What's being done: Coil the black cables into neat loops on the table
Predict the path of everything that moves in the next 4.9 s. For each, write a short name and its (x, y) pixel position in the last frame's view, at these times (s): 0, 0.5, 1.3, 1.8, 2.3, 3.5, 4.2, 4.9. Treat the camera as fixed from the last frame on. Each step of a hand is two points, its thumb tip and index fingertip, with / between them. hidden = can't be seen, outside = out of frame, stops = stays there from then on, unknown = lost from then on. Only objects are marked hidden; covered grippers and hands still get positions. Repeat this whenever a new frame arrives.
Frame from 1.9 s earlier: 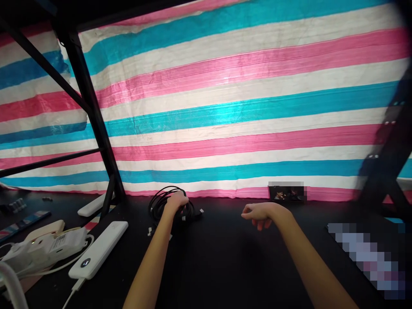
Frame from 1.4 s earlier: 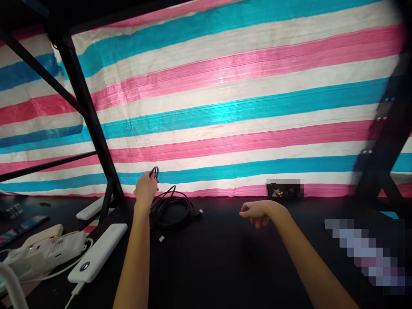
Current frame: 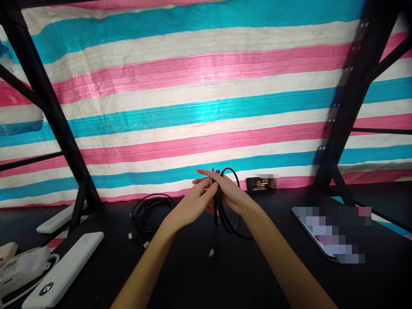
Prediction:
black HDMI cable: (227, 203) (207, 187) (207, 192) (199, 196) (199, 182) (219, 169) (205, 189) (220, 185)
left hand: (221, 184)/(221, 194) (198, 179)/(192, 160) (200, 176)/(209, 171) (196, 180)/(206, 178) (151, 157)/(154, 152) (139, 156)/(140, 166) (167, 155)/(168, 162) (197, 170)/(192, 179)
right hand: (203, 170)/(195, 171) (198, 181)/(198, 202) (208, 169)/(204, 188) (206, 173)/(203, 193) (244, 146)/(232, 153) (324, 126)/(295, 119) (226, 160)/(213, 154) (239, 148)/(225, 159)

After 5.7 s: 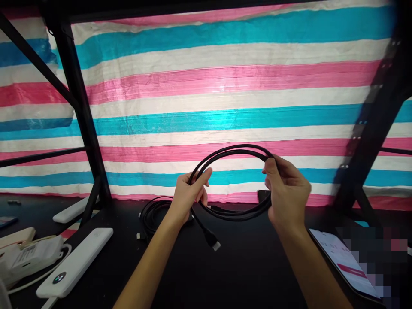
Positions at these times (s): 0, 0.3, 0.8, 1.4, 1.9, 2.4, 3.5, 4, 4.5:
black HDMI cable: (232, 183) (220, 186) (227, 193) (224, 205) (233, 203) (242, 168) (216, 188) (223, 191) (219, 203)
left hand: (211, 169)/(205, 187) (198, 165)/(185, 183) (199, 162)/(196, 184) (214, 170)/(204, 190) (222, 178)/(213, 191) (216, 180)/(214, 182) (201, 178)/(181, 190) (197, 166)/(185, 186) (212, 178)/(193, 192)
right hand: (267, 159)/(266, 155) (246, 163)/(240, 167) (254, 159)/(248, 167) (236, 171)/(228, 165) (240, 174)/(241, 186) (290, 156)/(279, 181) (247, 165)/(233, 162) (246, 164)/(240, 155) (227, 176)/(220, 167)

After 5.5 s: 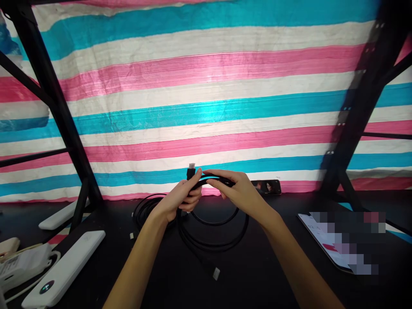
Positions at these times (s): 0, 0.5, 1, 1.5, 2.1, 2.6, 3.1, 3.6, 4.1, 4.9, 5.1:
black HDMI cable: (213, 211) (214, 206) (209, 187) (212, 196) (217, 207) (223, 170) (214, 187) (209, 197) stops
left hand: (205, 171)/(189, 193) (207, 169)/(190, 189) (182, 157)/(176, 183) (186, 157)/(185, 188) (211, 180)/(203, 192) (212, 175)/(198, 195) (199, 172)/(182, 192) (191, 162)/(182, 186) (191, 160)/(181, 185) (193, 162)/(184, 188) (195, 163)/(186, 190)
right hand: (210, 179)/(202, 174) (211, 175)/(209, 175) (231, 155)/(229, 168) (226, 159)/(232, 173) (213, 174)/(210, 171) (257, 148)/(255, 158) (220, 164)/(221, 162) (210, 172)/(212, 181) (221, 163)/(211, 160) (217, 170)/(212, 155) (216, 171)/(209, 161)

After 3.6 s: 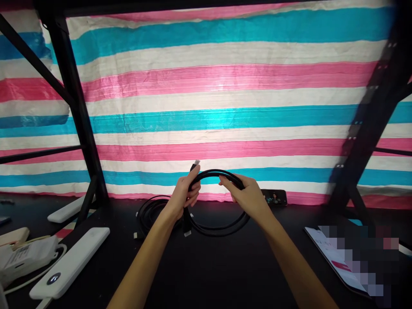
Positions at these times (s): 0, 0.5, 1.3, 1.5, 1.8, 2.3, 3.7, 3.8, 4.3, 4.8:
black HDMI cable: (218, 203) (226, 200) (224, 200) (223, 201) (228, 202) (230, 202) (223, 186) (220, 188) (219, 198) (226, 210)
left hand: (201, 166)/(191, 190) (202, 165)/(191, 188) (204, 166)/(194, 191) (207, 168)/(195, 194) (208, 169)/(195, 195) (212, 174)/(193, 195) (199, 167)/(195, 191) (210, 174)/(205, 191) (224, 197)/(222, 209) (228, 222)/(226, 224)
right hand: (219, 178)/(221, 186) (231, 169)/(221, 166) (227, 176)/(222, 161) (226, 177)/(219, 167) (226, 177)/(219, 169) (223, 178)/(219, 171) (231, 188)/(228, 187) (229, 192)/(226, 193) (228, 207)/(226, 200) (237, 205)/(230, 198)

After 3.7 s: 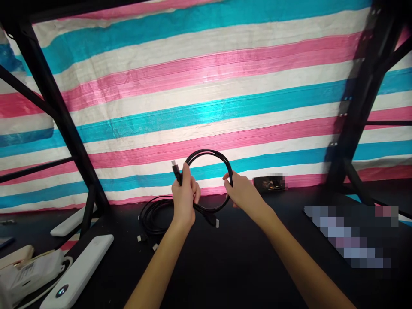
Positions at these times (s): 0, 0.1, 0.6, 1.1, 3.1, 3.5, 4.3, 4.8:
black HDMI cable: (209, 181) (208, 184) (213, 193) (223, 203) (219, 209) stops
black HDMI cable: (160, 215) (160, 215) (160, 215) (160, 215) (167, 213) (166, 208) (186, 210) (208, 188)
left hand: (189, 165)/(188, 189) (202, 170)/(199, 187) (221, 191)/(220, 202) (228, 214)/(226, 216) (155, 202)/(155, 198) (162, 187)/(158, 187) (176, 167)/(174, 172) (178, 172)/(178, 171)
right hand: (226, 180)/(223, 180) (226, 184)/(223, 186) (228, 199)/(225, 192) (237, 196)/(229, 190) (224, 191)/(222, 191) (225, 191)/(222, 191) (206, 177)/(193, 186) (237, 153)/(237, 160)

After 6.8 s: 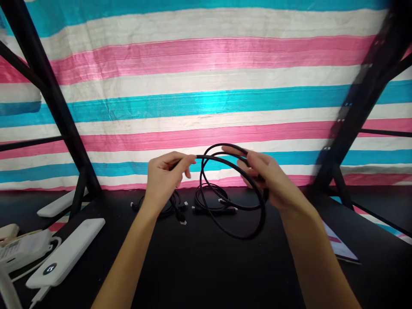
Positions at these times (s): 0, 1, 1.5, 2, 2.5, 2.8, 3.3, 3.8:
black HDMI cable: (229, 187) (196, 162) (213, 158) (207, 175) (214, 183) (214, 188) (212, 197) (232, 163)
left hand: (192, 154)/(193, 164) (167, 142)/(162, 166) (184, 150)/(175, 187) (187, 156)/(168, 175) (194, 158)/(179, 177) (190, 150)/(183, 175) (205, 159)/(191, 179) (205, 162)/(201, 168)
right hand: (240, 153)/(222, 152) (218, 156)/(213, 166) (240, 151)/(252, 178) (237, 144)/(233, 161) (242, 141)/(240, 164) (235, 146)/(246, 168) (210, 166)/(208, 166) (271, 144)/(268, 138)

